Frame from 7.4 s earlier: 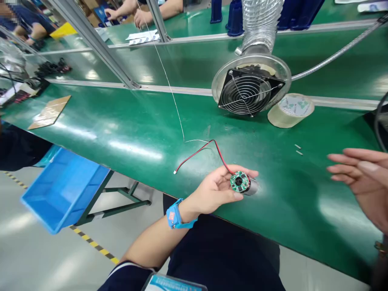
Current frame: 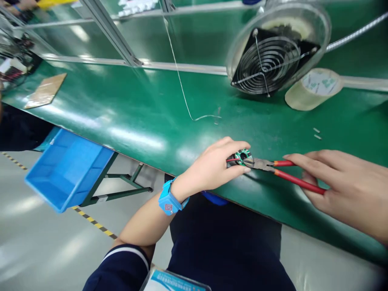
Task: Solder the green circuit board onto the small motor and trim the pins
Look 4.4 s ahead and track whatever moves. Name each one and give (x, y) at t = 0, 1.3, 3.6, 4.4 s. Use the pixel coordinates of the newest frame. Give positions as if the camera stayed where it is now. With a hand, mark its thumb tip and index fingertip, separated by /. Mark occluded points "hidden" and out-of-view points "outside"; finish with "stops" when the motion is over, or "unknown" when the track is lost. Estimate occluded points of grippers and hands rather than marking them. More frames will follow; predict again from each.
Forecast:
small motor with green circuit board and red-black wires: (242, 158) (130, 99) (142, 108) hidden
red-handled cutting pliers: hidden (205, 123) (239, 122) (239, 122)
left hand: (246, 168)/(251, 148) (139, 109)/(129, 76) (146, 108)/(142, 104) unknown

